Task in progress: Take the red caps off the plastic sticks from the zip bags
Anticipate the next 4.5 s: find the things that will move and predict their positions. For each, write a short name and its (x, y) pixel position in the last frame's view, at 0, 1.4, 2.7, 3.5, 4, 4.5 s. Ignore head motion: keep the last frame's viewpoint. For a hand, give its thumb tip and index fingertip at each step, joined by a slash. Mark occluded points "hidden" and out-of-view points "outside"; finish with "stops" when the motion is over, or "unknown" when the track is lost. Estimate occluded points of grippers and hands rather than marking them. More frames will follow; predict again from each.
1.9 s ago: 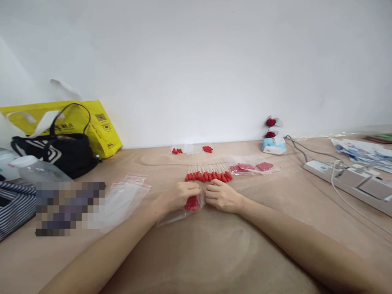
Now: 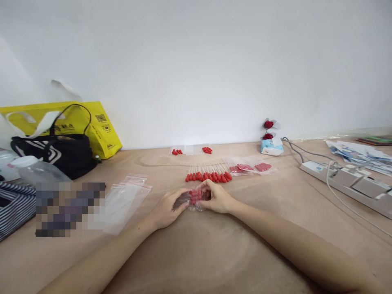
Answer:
bunch of red-capped plastic sticks: (197, 197) (210, 197) (242, 184) (182, 177) (182, 177) (176, 179)
left hand: (187, 203)/(192, 192) (188, 203)/(192, 193) (187, 203)/(190, 192) (187, 169)/(185, 170) (192, 171)/(186, 171) (186, 175)/(180, 174)
right hand: (197, 206)/(199, 192) (210, 205)/(208, 192) (240, 188)/(239, 184) (210, 185)/(211, 187) (211, 192)/(211, 194) (211, 193)/(211, 195)

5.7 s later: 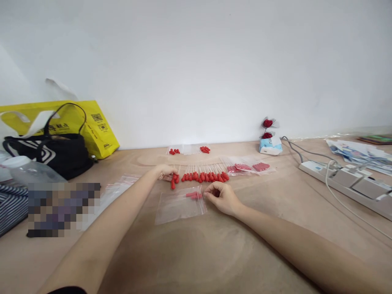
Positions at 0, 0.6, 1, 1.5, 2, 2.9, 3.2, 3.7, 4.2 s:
clear zip bag: (181, 205) (181, 205) (181, 205) (182, 205) (179, 205) (180, 205) (180, 205) (184, 205) (189, 205)
left hand: (182, 174)/(179, 173) (185, 173)/(177, 172) (177, 179)/(175, 176) (175, 176)/(174, 171) (175, 182)/(177, 179) (171, 177)/(175, 172) (180, 178)/(179, 172) (182, 191)/(182, 188) (187, 211)/(190, 190)
right hand: (207, 194)/(206, 196) (207, 195)/(206, 197) (207, 195)/(206, 197) (204, 200)/(200, 198) (198, 200)/(194, 193) (200, 201)/(196, 199) (200, 201)/(196, 198) (203, 200)/(195, 194) (197, 205)/(198, 201)

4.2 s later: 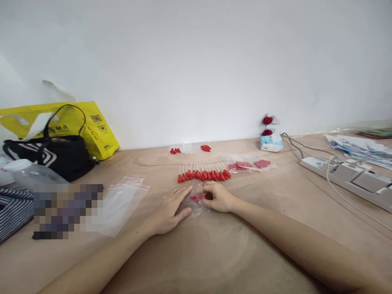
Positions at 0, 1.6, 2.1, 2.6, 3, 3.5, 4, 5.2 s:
clear zip bag: (192, 203) (187, 208) (187, 208) (187, 208) (190, 207) (181, 209) (120, 207) (119, 203)
clear zip bag: (241, 165) (241, 165) (241, 165) (241, 165) (241, 165) (241, 165) (240, 164) (193, 202)
small bunch of red-capped plastic sticks: (197, 198) (185, 179) (180, 179) (175, 179) stops
left hand: (190, 210)/(192, 189) (191, 174)/(188, 175) unknown
right hand: (200, 204)/(200, 200) (202, 196)/(197, 189) (205, 194)/(200, 193) (205, 194)/(202, 194) (201, 202)/(201, 197) (213, 180)/(211, 181) (235, 172)/(233, 162) (202, 184)/(208, 187)

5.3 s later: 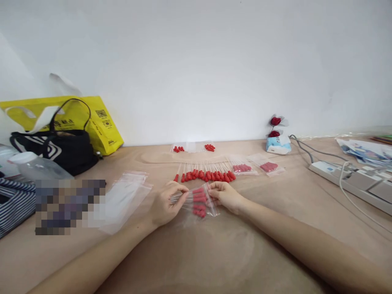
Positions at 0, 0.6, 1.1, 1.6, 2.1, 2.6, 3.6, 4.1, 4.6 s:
clear zip bag: (194, 203) (195, 211) (195, 211) (193, 211) (189, 214) (191, 214) (191, 217) (193, 220) (192, 220)
bunch of red-capped plastic sticks: (199, 209) (197, 213) (197, 213) (197, 212) (192, 217) (194, 216) (198, 215) stops
left hand: (186, 193)/(188, 194) (208, 196)/(215, 196) (206, 200)/(210, 203) (204, 198)/(212, 191) (201, 192)/(209, 189) (203, 193)/(210, 195) (203, 192)/(204, 198) (207, 197)/(207, 202) (208, 197)/(207, 202)
right hand: (205, 191)/(209, 190) (217, 207)/(214, 208) (214, 208)/(213, 207) (213, 208)/(212, 208) (207, 204)/(208, 207) (204, 205)/(210, 212) (213, 201)/(214, 206) (214, 198)/(217, 203) (213, 200)/(217, 206)

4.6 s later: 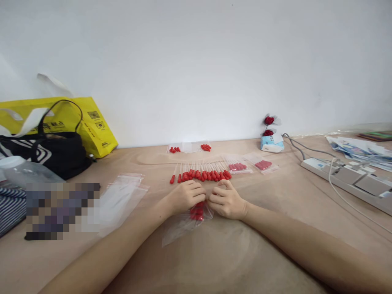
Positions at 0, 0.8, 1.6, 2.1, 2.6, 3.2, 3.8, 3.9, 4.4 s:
clear zip bag: (188, 220) (196, 205) (195, 203) (195, 204) (196, 204) (196, 205) (194, 204) (194, 205) (191, 207)
bunch of red-capped plastic sticks: (197, 214) (200, 206) (199, 201) (200, 200) (204, 197) (209, 197) (223, 187) (225, 184) (236, 163)
left hand: (204, 197)/(203, 202) (197, 202)/(201, 193) (192, 205)/(195, 193) (191, 205)/(196, 195) (191, 205)/(195, 196) (191, 203)/(194, 196) (188, 205)/(192, 196) (188, 205)/(191, 196) (191, 190)/(194, 188)
right hand: (209, 200)/(214, 206) (215, 204)/(213, 202) (201, 215)/(199, 199) (203, 210)/(203, 201) (207, 203)/(206, 199) (211, 205)/(210, 198) (225, 190)/(226, 183) (227, 186)/(230, 180) (236, 164)/(241, 162)

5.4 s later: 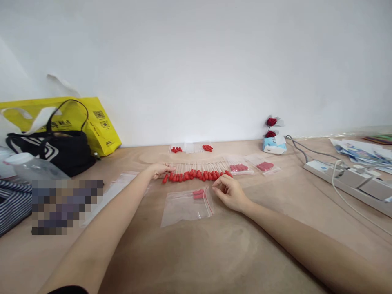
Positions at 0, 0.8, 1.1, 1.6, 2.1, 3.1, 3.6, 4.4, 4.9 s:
clear zip bag: (187, 207) (187, 206) (187, 206) (187, 207) (187, 206) (193, 209) (195, 206) (189, 213) (189, 213)
small bunch of red-capped plastic sticks: (197, 194) (197, 193) (196, 193) (197, 193) (196, 193) (200, 201) (210, 192) (195, 188) (177, 173)
left hand: (180, 171)/(172, 169) (171, 177)/(171, 173) (171, 179)/(170, 178) (171, 175)/(171, 170) (182, 179)/(182, 179) (187, 208)/(192, 195) (188, 209)/(192, 196) (197, 183)/(200, 188) (188, 167)/(181, 165)
right hand: (215, 190)/(215, 190) (204, 197)/(201, 191) (205, 200)/(199, 194) (205, 200)/(202, 196) (205, 199)/(199, 193) (200, 210)/(202, 200) (210, 198)/(211, 192) (203, 202)/(197, 203) (211, 193)/(205, 187)

